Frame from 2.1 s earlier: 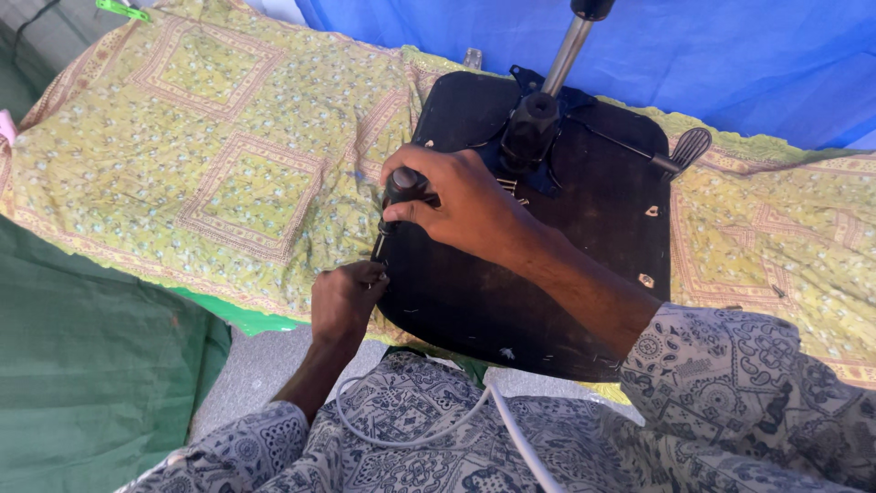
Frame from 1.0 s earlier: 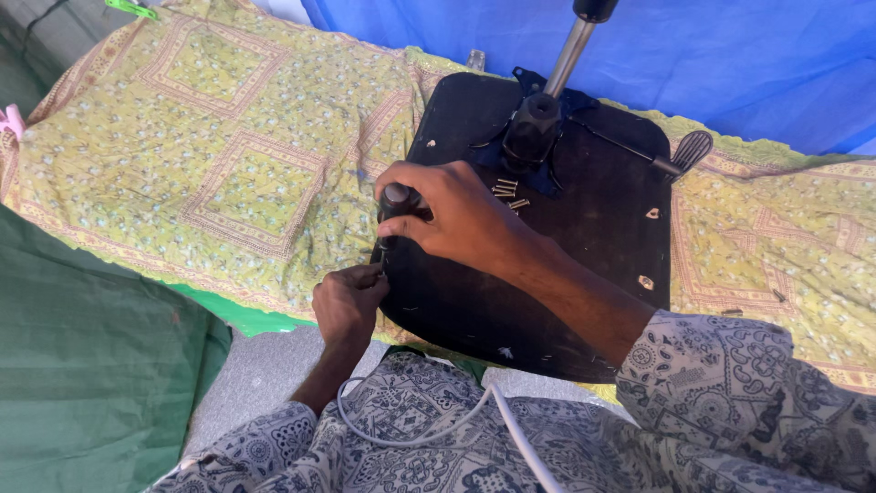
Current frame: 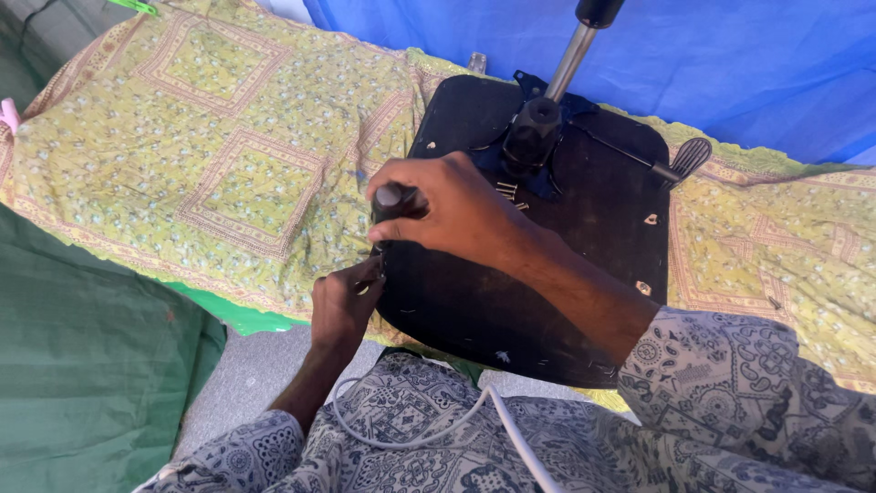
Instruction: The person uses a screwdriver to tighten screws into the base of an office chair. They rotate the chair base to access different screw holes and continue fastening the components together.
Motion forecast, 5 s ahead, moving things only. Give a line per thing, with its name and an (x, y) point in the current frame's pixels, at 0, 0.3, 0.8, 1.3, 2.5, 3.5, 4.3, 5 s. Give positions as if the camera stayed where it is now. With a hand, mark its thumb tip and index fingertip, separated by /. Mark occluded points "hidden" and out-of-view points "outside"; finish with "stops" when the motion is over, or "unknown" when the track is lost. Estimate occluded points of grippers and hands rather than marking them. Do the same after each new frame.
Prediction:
black-handled screwdriver: (386, 223) (406, 205) (423, 208) (419, 212) (376, 229) (360, 233) (365, 228) (358, 225)
left hand: (382, 277)/(379, 256) (385, 278)/(376, 275) (381, 281)/(379, 266) (382, 279)/(371, 279) (374, 282)/(366, 269) (371, 261)/(373, 227) (376, 254)/(371, 230) (368, 245)/(372, 217)
right hand: (373, 239)/(373, 195) (395, 214)/(397, 179) (415, 215)/(415, 180) (410, 218)/(412, 184) (367, 239)/(347, 202) (353, 246)/(344, 204) (360, 243)/(367, 218) (351, 253)/(325, 176)

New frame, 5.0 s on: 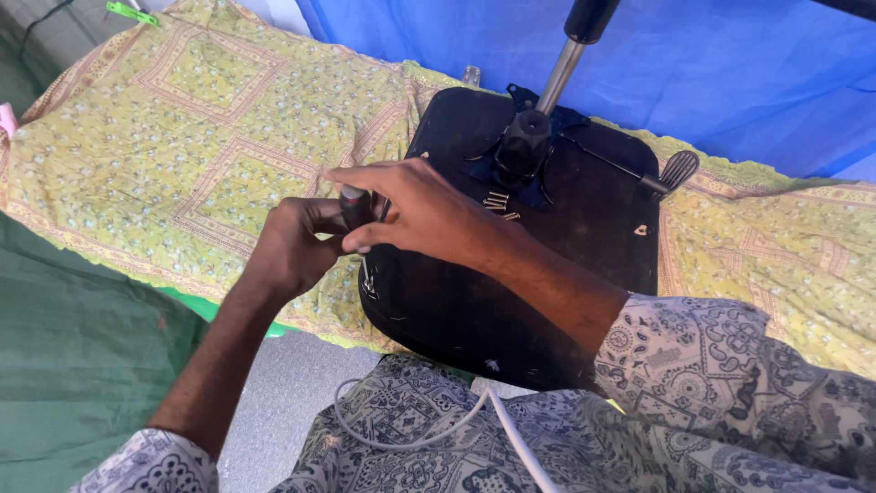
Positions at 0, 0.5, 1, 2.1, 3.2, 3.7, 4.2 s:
black-handled screwdriver: (359, 226) (418, 229) (508, 282) (516, 293) (545, 282) (536, 290) (551, 281)
small dark screw: (370, 285) (373, 279) (383, 276) (382, 287) (495, 245) hidden hidden
left hand: (367, 246)/(372, 219) (377, 291)/(375, 273) (379, 279)/(379, 280) (382, 293)/(379, 284) (485, 244)/(476, 246) (597, 294)/(586, 294) (566, 297)/(590, 268)
right hand: (350, 252)/(328, 177) (416, 212)/(436, 192) (542, 275)/(541, 287) (556, 288)/(551, 306) (586, 287)/(581, 287) (599, 303)/(601, 284) (709, 330)/(731, 334)

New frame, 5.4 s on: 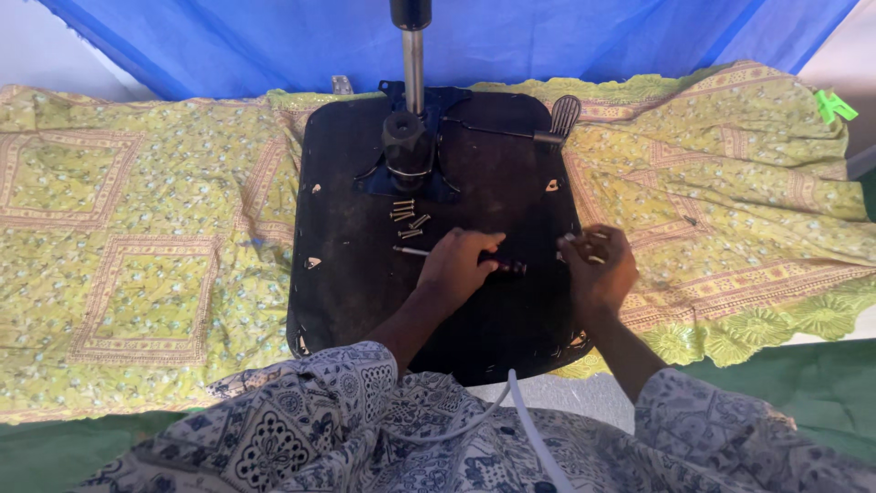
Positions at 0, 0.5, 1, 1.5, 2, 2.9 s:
black-handled screwdriver: (461, 259) (452, 254) (443, 250) (443, 254) (432, 256) (273, 294)
small dark screw: (567, 241) (458, 230) (276, 306) (281, 340) (281, 331) (265, 337)
left hand: (496, 264)/(504, 232) (465, 241)/(464, 216) (278, 302)/(277, 294) (285, 341)/(283, 332) (287, 340)/(284, 325) (284, 337)/(263, 313)
right hand: (564, 244)/(590, 233) (464, 230)/(492, 199) (464, 271)/(470, 245) (466, 275)/(470, 251) (457, 275)/(458, 251) (277, 300)/(269, 268)

